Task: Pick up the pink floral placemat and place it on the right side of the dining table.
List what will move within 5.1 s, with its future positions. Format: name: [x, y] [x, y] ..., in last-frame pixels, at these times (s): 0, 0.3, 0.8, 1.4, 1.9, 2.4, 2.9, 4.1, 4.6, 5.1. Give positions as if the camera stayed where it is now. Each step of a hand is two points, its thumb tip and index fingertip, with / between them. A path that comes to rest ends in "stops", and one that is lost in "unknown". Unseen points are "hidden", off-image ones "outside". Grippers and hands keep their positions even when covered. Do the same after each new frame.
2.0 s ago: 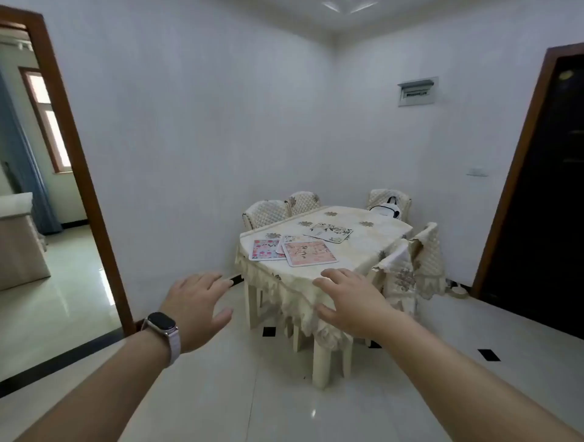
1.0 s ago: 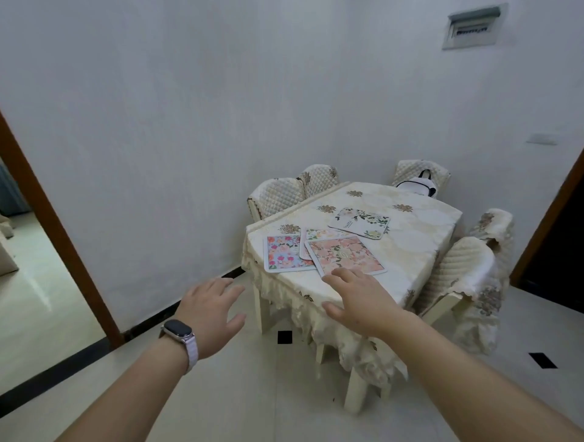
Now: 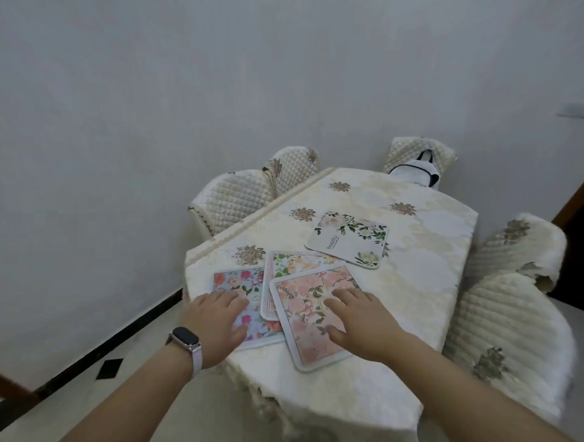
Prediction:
pink floral placemat: [318, 310] [318, 310] [318, 310] [326, 308] [327, 314] [341, 311] [404, 337] outside outside outside
left hand: [242, 331]/[240, 315] [265, 295]/[268, 284] [272, 307]/[275, 305] [284, 303]/[283, 298] [284, 310]/[276, 295] [299, 298]/[297, 289] [352, 312]/[350, 299] outside outside outside
right hand: [328, 326]/[325, 302] [329, 299]/[333, 287] [351, 311]/[358, 310] [358, 295]/[368, 296] [371, 309]/[372, 310] [393, 319]/[389, 319] [480, 371]/[472, 363] outside outside outside

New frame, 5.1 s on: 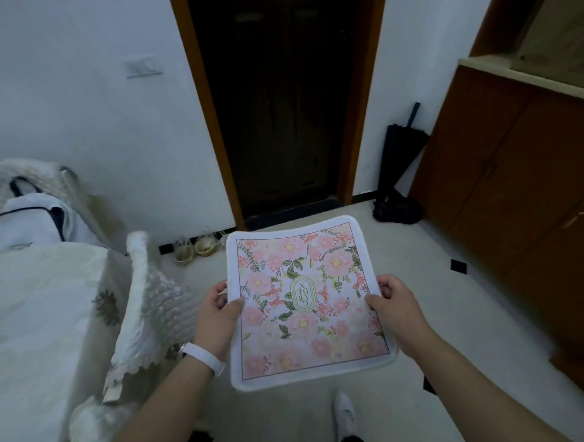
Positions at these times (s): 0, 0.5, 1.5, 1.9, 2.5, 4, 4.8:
pink floral placemat: [303, 295] [284, 224] [99, 223] [30, 280] [29, 307] [5, 340] [11, 314]
left hand: [243, 300]/[237, 282] [236, 239]/[228, 231] [39, 256]/[28, 254] outside outside [21, 362]/outside [47, 328]/[33, 343]
right hand: [370, 297]/[366, 288] [331, 217]/[329, 210] [150, 199]/[145, 193] [79, 237]/[71, 234] [54, 265]/[47, 266] [44, 282]/[39, 282] [73, 284]/[68, 285]

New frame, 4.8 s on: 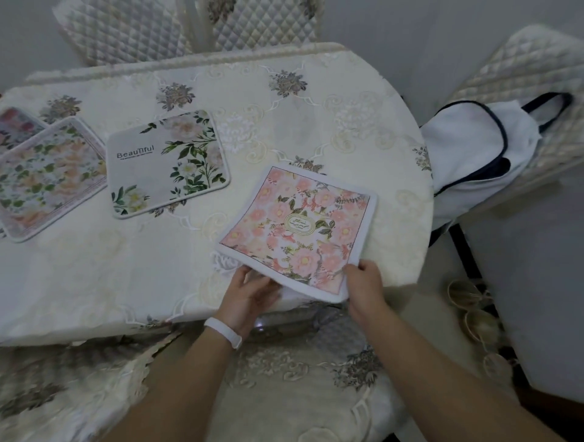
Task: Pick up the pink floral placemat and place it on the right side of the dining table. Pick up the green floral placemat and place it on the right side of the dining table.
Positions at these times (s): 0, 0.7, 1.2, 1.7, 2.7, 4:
pink floral placemat: [300, 225] [276, 245] [271, 243] [271, 243] [271, 239] [272, 233]
left hand: [271, 279]/[263, 263] [226, 285]/[220, 260] [215, 266]/[207, 249] [225, 316]/[210, 283] [231, 313]/[211, 274] outside
right hand: [345, 269]/[346, 262] [347, 248]/[352, 242] [345, 253]/[340, 246] [339, 286]/[342, 268] [327, 295]/[331, 269] outside

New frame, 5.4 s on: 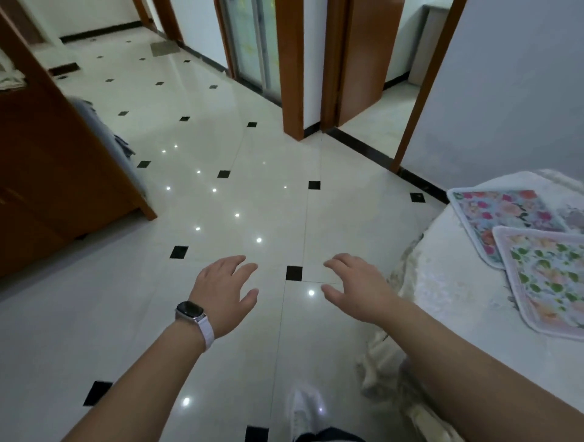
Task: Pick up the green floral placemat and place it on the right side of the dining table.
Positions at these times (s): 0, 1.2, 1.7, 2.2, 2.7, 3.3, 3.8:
left hand: [254, 290]/[252, 271] [356, 148]/[367, 148] [441, 174]/[457, 173] [505, 189]/[513, 194] [535, 221]/[548, 225] [545, 227]/[547, 229] [544, 226]/[551, 230]
right hand: [323, 285]/[325, 261] [403, 170]/[417, 169] [482, 208]/[497, 213] [570, 254]/outside [561, 296]/[572, 318] [572, 313]/[569, 312] [575, 312]/[566, 311]

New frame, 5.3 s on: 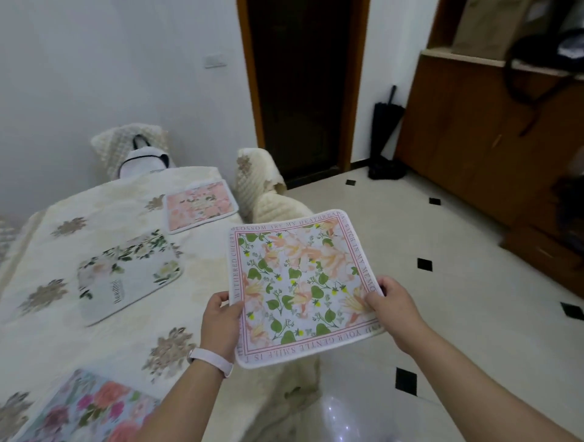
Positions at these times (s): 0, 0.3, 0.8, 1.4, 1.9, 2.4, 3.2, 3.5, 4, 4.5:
green-leaf floral placemat with pink lettered border: [298, 282] [404, 251] [438, 214] [386, 154] [348, 135] [317, 116] [251, 114] [227, 115] [199, 124] [181, 126]
left hand: [243, 304]/[240, 299] [355, 261]/[352, 257] [394, 219]/[391, 216] [354, 159]/[352, 158] [324, 141]/[322, 141] [300, 119]/[298, 118] [238, 125]/[236, 124] [216, 125]/[214, 124] [196, 134]/[195, 132] [185, 134]/[183, 132]
right hand: [364, 293]/[363, 289] [472, 268]/[470, 265] [498, 234]/[493, 229] [427, 160]/[425, 160] [380, 138]/[379, 137] [342, 115]/[340, 115] [270, 107]/[269, 106] [246, 107]/[245, 107] [214, 116]/[214, 116] [192, 119]/[192, 119]

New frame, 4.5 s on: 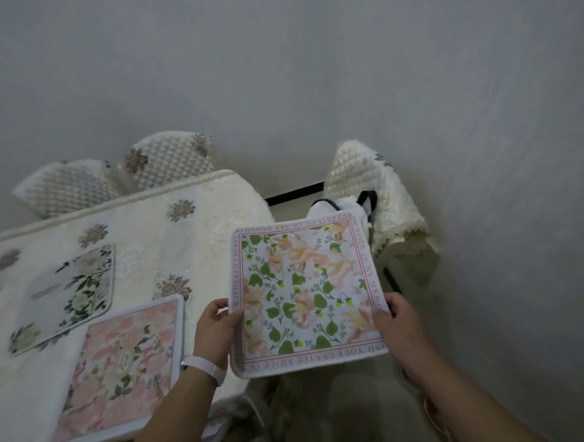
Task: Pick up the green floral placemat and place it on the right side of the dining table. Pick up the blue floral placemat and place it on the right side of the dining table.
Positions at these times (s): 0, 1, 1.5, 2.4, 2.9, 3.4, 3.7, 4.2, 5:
green-leaf floral placemat with pink lettered border: [303, 289] [253, 261] [242, 256] [243, 261] [242, 259] [241, 255] [235, 250] stops
left hand: [241, 312]/[237, 308] [195, 261]/[192, 258] [190, 251]/[188, 248] [211, 293]/[192, 277] [208, 291]/[194, 276] [203, 290]/[191, 276] [186, 286]/[177, 274] [152, 305]/[141, 311] outside
right hand: [371, 309]/[370, 309] [280, 242]/[280, 243] [271, 237]/[269, 238] [268, 264]/[273, 238] [267, 262]/[270, 240] [266, 245]/[270, 235] [256, 229]/[256, 226] [199, 241]/[194, 242] outside

